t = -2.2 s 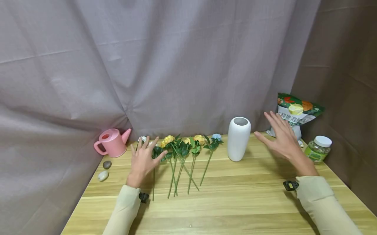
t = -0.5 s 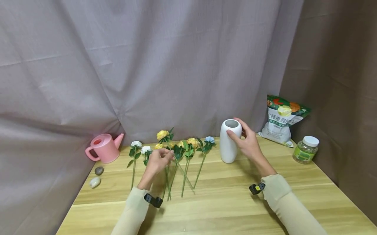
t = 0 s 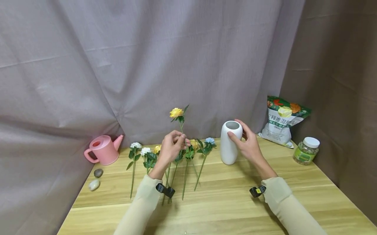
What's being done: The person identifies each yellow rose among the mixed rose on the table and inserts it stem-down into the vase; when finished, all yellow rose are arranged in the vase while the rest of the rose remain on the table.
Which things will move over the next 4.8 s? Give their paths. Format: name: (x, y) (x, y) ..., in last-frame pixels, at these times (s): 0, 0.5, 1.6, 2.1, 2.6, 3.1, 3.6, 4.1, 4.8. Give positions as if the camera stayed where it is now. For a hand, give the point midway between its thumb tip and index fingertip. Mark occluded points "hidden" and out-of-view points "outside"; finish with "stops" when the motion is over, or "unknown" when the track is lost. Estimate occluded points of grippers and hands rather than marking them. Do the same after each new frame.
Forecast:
yellow rose: (182, 131) (197, 108) (227, 104) (233, 112) (236, 116) stops
left hand: (192, 136) (208, 113) (234, 113) (237, 121) (230, 123) (206, 135) (193, 152) (194, 162) (197, 160)

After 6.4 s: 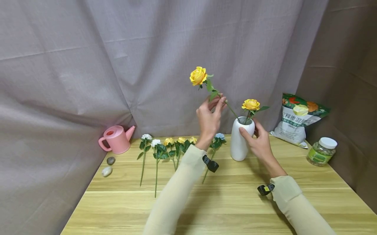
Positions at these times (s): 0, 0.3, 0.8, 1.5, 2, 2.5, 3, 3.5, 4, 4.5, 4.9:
yellow rose: (214, 91) (227, 93) (242, 97) (242, 110) stops
yellow rose: (188, 146) (188, 146) (188, 146) (188, 146) (188, 146) (188, 146) (188, 146) (188, 148) (190, 147) (197, 123) (203, 103)
left hand: (230, 98) (238, 102) (246, 112) (245, 112) (244, 115) (216, 130) (194, 153) (194, 159) (196, 155) (204, 133) (212, 113)

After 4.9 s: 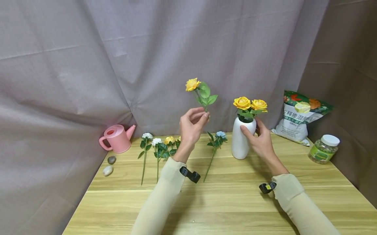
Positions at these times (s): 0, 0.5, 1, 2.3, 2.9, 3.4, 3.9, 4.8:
yellow rose: (203, 103) (212, 88) (220, 85) (232, 104) (232, 103) (235, 102) (228, 102) (243, 99)
left hand: (212, 112) (224, 95) (231, 92) (242, 111) (240, 111) (244, 110) (238, 104) (248, 110)

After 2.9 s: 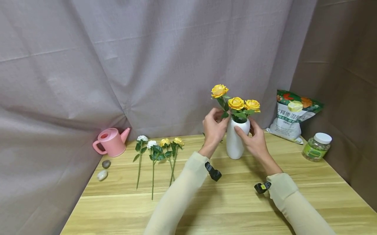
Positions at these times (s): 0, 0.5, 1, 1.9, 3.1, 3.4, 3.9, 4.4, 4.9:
yellow rose: (224, 104) (228, 103) (221, 103) (237, 99) (231, 101) stops
yellow rose: (176, 153) (176, 153) (176, 153) (176, 153) (176, 153) (176, 153) (173, 154) (176, 154) (176, 144)
left hand: (234, 111) (237, 111) (231, 105) (241, 110) (199, 132) (183, 147) (181, 159) (181, 157) (182, 146)

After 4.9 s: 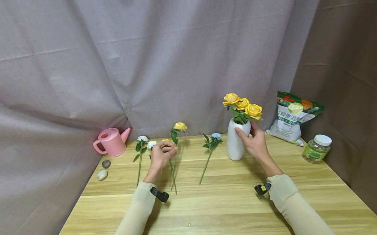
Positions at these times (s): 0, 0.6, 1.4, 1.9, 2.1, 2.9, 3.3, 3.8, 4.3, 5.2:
yellow rose: (177, 144) (193, 126) (201, 83) (229, 99) (235, 103) (237, 113) (241, 112) (241, 112) (248, 113) (249, 114)
left hand: (182, 146) (199, 132) (215, 94) (239, 105) (243, 113) (245, 117) (247, 118) (246, 116) (248, 118) (198, 137)

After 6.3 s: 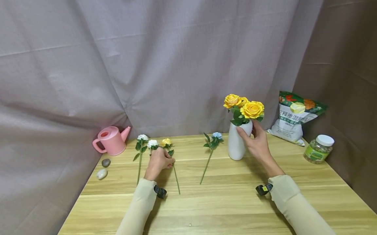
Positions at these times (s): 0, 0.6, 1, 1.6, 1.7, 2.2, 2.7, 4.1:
yellow rose: (171, 155) (176, 153) (181, 140) (187, 101) (188, 98) (203, 90) (231, 100) (235, 106)
left hand: (180, 160) (183, 155) (186, 143) (200, 111) (202, 106) (217, 100) (237, 109) (235, 113)

